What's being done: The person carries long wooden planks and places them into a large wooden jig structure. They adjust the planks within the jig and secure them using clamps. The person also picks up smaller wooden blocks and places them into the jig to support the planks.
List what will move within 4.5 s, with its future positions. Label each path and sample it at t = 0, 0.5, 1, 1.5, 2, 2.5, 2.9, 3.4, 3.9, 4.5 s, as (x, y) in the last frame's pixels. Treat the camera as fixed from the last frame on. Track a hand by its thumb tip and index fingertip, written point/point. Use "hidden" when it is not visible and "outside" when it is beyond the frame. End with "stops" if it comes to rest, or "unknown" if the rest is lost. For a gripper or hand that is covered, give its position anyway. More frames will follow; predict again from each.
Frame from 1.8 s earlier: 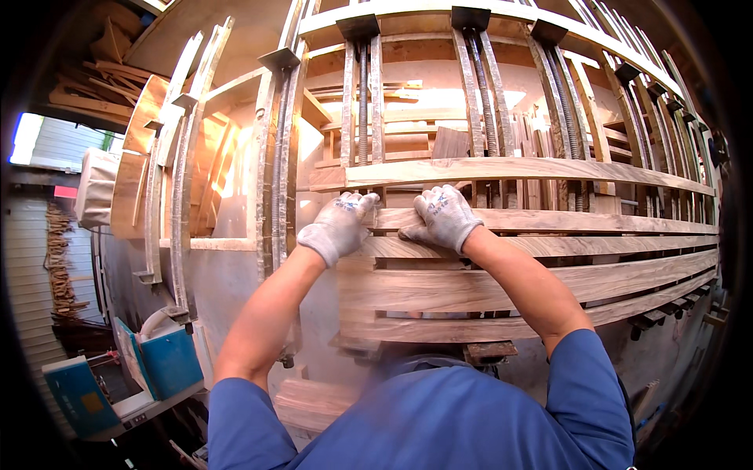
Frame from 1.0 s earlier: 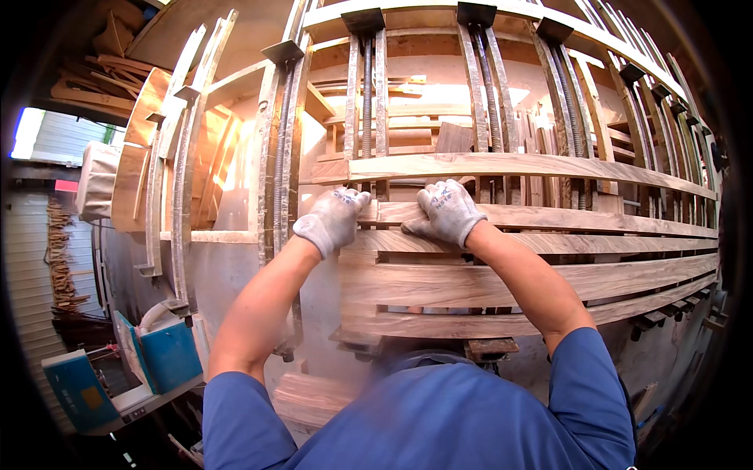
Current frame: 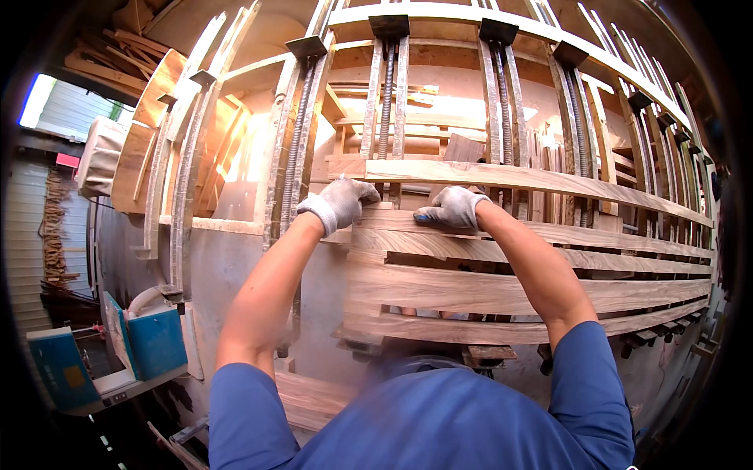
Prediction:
long narrow wooden plank: (535, 233) (531, 231) (530, 233) (556, 235) stops
long narrow wooden plank: (541, 180) (541, 180) (541, 180) (541, 180) (553, 185) (585, 189) (594, 187) (597, 189) (587, 189) (539, 190)
left hand: (356, 203)/(373, 199) (344, 202)/(368, 200) (350, 201)/(375, 200) (345, 202)/(370, 193) (325, 155)/(318, 156) (328, 156)/(331, 161) (340, 144)/(342, 145) (333, 140)/(343, 143) (341, 149)/(342, 155) (353, 164)/(347, 163)
right hand: (415, 215)/(439, 219) (409, 214)/(433, 219) (415, 215)/(442, 221) (430, 199)/(448, 190) (478, 189)/(479, 173) (470, 176)/(468, 170) (494, 170)/(495, 154) (501, 174)/(506, 156) (581, 192)/(581, 182) (581, 204)/(587, 191)

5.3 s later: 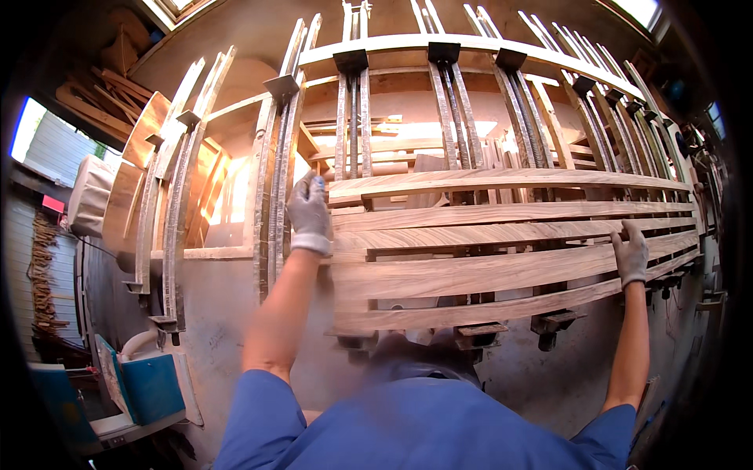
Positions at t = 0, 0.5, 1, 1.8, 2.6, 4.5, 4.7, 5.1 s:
long narrow wooden plank: (506, 177) (506, 177) (506, 177) (506, 177) (506, 177) (608, 178) (611, 182) (606, 192)
left hand: (316, 182)/(316, 177) (508, 352)/(512, 343) (587, 368)/(588, 361) (642, 292)/(641, 287) (637, 213)/(623, 201) (623, 195)/(607, 176) (626, 199)/(608, 181) (624, 198)/(607, 186)
right hand: (615, 233)/(623, 222) (614, 380)/(615, 383) (530, 449)/(526, 450) (599, 377)/(595, 383) (620, 358)/(616, 363) (613, 350)/(609, 354) stops

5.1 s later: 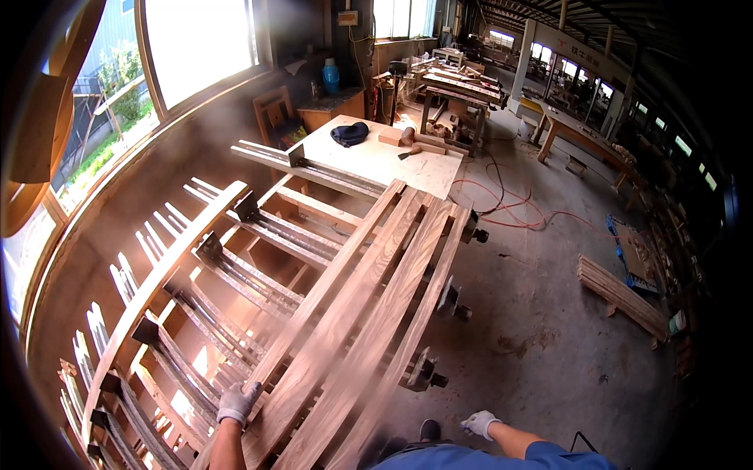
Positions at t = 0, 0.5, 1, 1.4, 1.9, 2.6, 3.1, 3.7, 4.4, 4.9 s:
long narrow wooden plank: (308, 309) (308, 308) (305, 312) (217, 408) (217, 408) (217, 408) (217, 408) (217, 408) (227, 440) (220, 451)
left hand: (259, 386)/(242, 388) (256, 385)/(243, 387) (259, 384)/(244, 388) (311, 424)/(293, 417) outside unknown
right hand: (461, 424)/(463, 429) (456, 424)/(459, 428) (457, 423)/(463, 426) (450, 422)/(456, 424) outside unknown

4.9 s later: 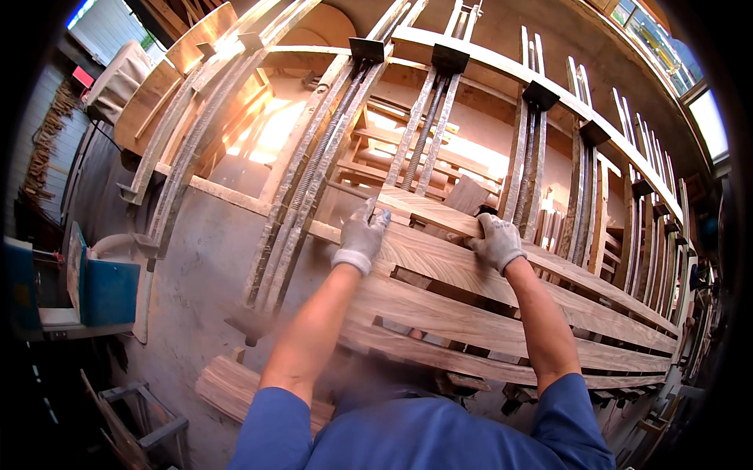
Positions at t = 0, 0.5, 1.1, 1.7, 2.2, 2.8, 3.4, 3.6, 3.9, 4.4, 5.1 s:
left hand: (386, 214)/(373, 199) (390, 217)/(371, 199) (394, 236)/(369, 219) (402, 236)/(372, 220) (402, 237)/(373, 220) (398, 239)/(369, 220) (400, 239)/(376, 219) (401, 238)/(377, 219) (401, 237)/(378, 219) (399, 237)/(375, 215) (394, 242)/(371, 213)
right hand: (471, 241)/(483, 225) (472, 242)/(484, 224) (467, 237)/(486, 226) (452, 221)/(472, 218) (418, 208)/(436, 202) (422, 205)/(430, 196) (413, 232)/(420, 229) stops

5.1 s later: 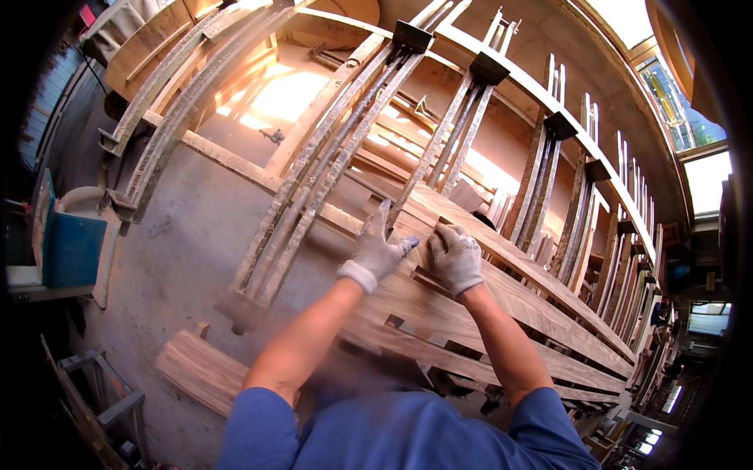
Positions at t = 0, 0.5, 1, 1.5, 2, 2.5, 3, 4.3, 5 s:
left hand: (409, 240)/(388, 207) (393, 262)/(373, 234) (395, 257)/(374, 230) (355, 329)/(337, 310) (318, 398)/(301, 385) (213, 368)/(204, 354) (171, 303)/(164, 288) (222, 44)/(215, 27) (227, 34)/(230, 40)
right hand: (436, 236)/(441, 229) (436, 272)/(450, 248) (439, 292)/(452, 272) (465, 321)/(479, 304) (472, 317)/(486, 307) (328, 318)/(346, 300) (222, 282)/(243, 284) (258, 287)/(268, 295) (251, 281)/(259, 288)

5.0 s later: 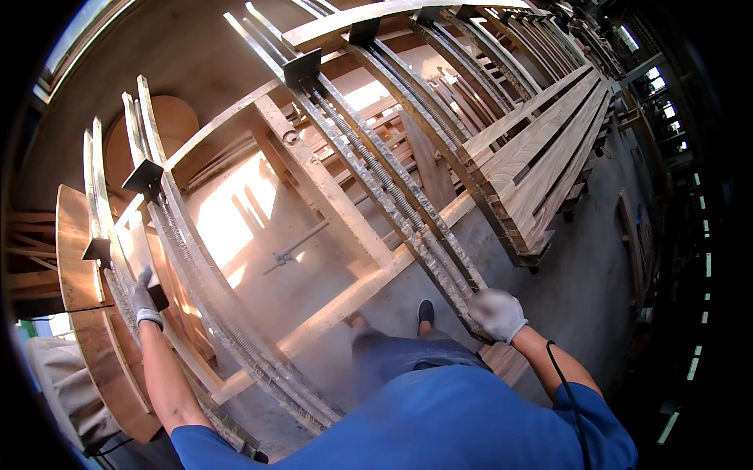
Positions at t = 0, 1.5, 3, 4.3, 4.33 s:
short thick wooden block: (141, 256) (416, 85) (379, 74) (508, 103) (508, 103)
left hand: (147, 269)/(151, 269) (429, 108)/(418, 105) (384, 94)/(375, 102) (491, 173)/(481, 160) (507, 188)/(498, 173)
right hand: (474, 313)/(476, 309) (463, 313)/(464, 312) (455, 313)/(461, 315) (511, 299)/(509, 293) (520, 300)/(518, 295)

